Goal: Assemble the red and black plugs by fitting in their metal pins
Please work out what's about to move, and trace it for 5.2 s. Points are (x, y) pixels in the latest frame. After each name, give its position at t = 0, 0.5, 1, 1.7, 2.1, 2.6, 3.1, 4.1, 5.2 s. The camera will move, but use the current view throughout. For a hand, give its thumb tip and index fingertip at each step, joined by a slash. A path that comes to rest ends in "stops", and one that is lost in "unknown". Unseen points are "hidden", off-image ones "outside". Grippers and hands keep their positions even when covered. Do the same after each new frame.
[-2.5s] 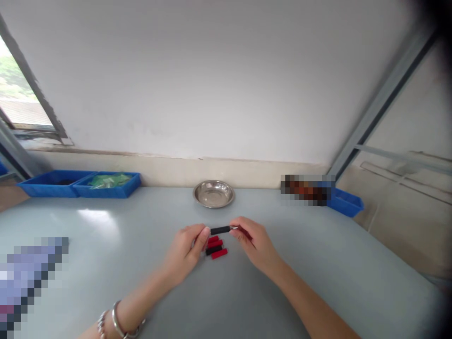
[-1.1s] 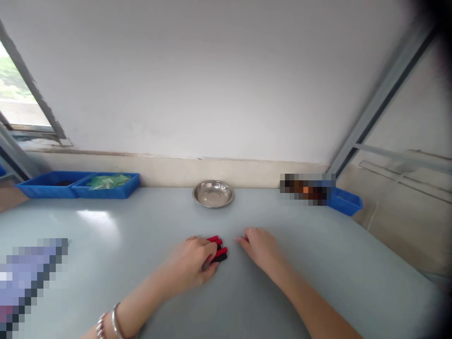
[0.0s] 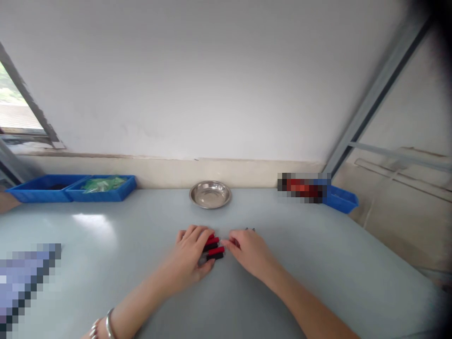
right hand: (225, 240)/(233, 252) (224, 242)/(230, 253) (224, 244)/(229, 254) (223, 245)/(229, 254) (223, 245)/(228, 254) (222, 246)/(227, 254) (222, 246)/(226, 254) (221, 247)/(226, 255) (221, 250)/(224, 256)

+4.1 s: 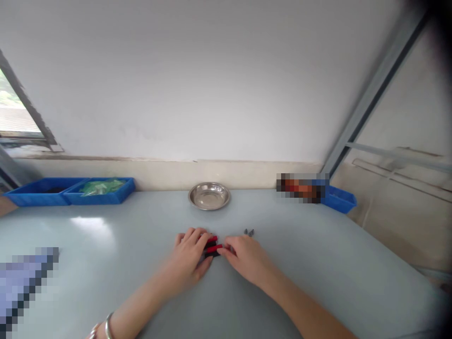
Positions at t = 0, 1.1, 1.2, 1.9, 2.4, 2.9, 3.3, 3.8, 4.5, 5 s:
left hand: (209, 256)/(216, 243) (209, 257)/(217, 243) (209, 257)/(217, 243) (210, 256)/(217, 243) (209, 256)/(217, 243) (209, 256)/(217, 242) (209, 257)/(216, 244) (205, 254)/(213, 241) (207, 256)/(211, 252) (202, 259)/(202, 259)
right hand: (221, 248)/(226, 257) (220, 252)/(224, 257) (221, 252)/(225, 257) (222, 252)/(225, 258) (221, 254)/(224, 259) (221, 255)/(224, 259) (225, 243)/(230, 251) (242, 228)/(244, 233) (238, 240)/(240, 241) (240, 243)/(240, 243)

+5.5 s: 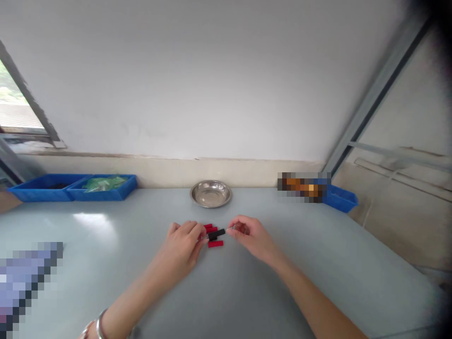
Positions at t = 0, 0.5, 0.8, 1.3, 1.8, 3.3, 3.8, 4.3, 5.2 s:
right hand: (228, 231)/(229, 233) (228, 225)/(230, 227) (229, 224)/(231, 228) (228, 227)/(229, 227) (229, 228)/(229, 228) (230, 229)/(230, 228) (228, 230)/(228, 228) (229, 225)/(235, 241) (227, 229)/(236, 242)

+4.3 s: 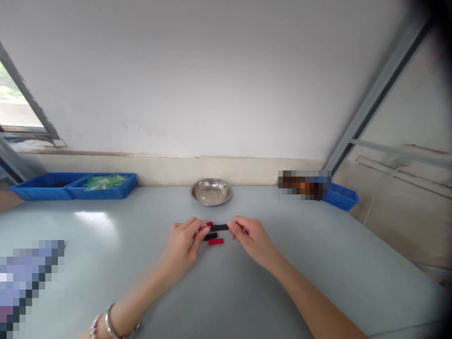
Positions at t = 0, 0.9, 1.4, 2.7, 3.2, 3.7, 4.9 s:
black plug: (219, 228) (217, 226) (217, 226) (217, 226) (218, 226) (217, 227) (197, 213)
left hand: (208, 229)/(208, 237) (205, 228)/(207, 234) (206, 227)/(208, 232) (206, 227)/(208, 233) (205, 227)/(207, 233) (206, 226)/(208, 233) (189, 217)/(189, 222)
right hand: (230, 223)/(235, 239) (227, 227)/(236, 240) (229, 224)/(236, 240) (227, 225)/(230, 233) (228, 226)/(230, 235) (228, 226)/(233, 239) (230, 226)/(229, 228)

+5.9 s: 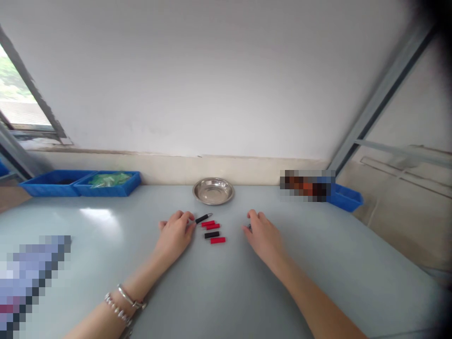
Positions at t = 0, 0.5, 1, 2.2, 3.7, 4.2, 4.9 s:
red plug: (218, 240) (218, 240) (218, 240) (218, 240) (221, 232) stops
small metal pin tip: (249, 227) (249, 226) hidden hidden (232, 228) stops
left hand: (192, 223)/(193, 222) (194, 224)/(197, 223) (207, 232)/(208, 234) (209, 237)/(209, 238) (210, 234)/(210, 238) stops
right hand: (247, 227)/(249, 223) (250, 230)/(249, 228) (253, 231)/(249, 231) (252, 231)/(247, 229) (232, 229)/(228, 229) (230, 230)/(227, 227) (230, 226)/(229, 229)

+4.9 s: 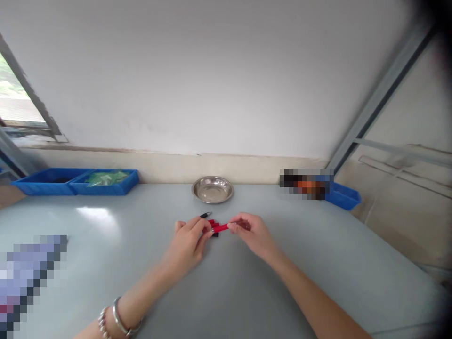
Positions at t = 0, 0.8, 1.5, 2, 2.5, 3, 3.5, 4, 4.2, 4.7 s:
red plug: (220, 228) (221, 225) (220, 227) (220, 228) (219, 226) (219, 227) (219, 228) (218, 225) (202, 210) (193, 215)
small metal pin tip: (230, 225) (231, 223) hidden hidden (230, 224) (230, 224) (230, 224) (229, 224) (212, 205) (202, 212)
left hand: (210, 231)/(211, 236) (208, 228)/(208, 233) (209, 228)/(209, 233) (208, 229)/(209, 232) (207, 227)/(208, 230) (207, 226)/(209, 232) (207, 227)/(209, 232) (205, 225)/(206, 228) (193, 215)/(192, 218) (182, 219)/(183, 221)
right hand: (229, 225)/(228, 228) (231, 224)/(234, 234) (229, 224)/(236, 237) (229, 222)/(236, 239) (229, 227)/(231, 234) (230, 228)/(240, 239) (229, 228)/(239, 240) (229, 225)/(232, 234) (230, 221)/(230, 224) (230, 224)/(230, 231)

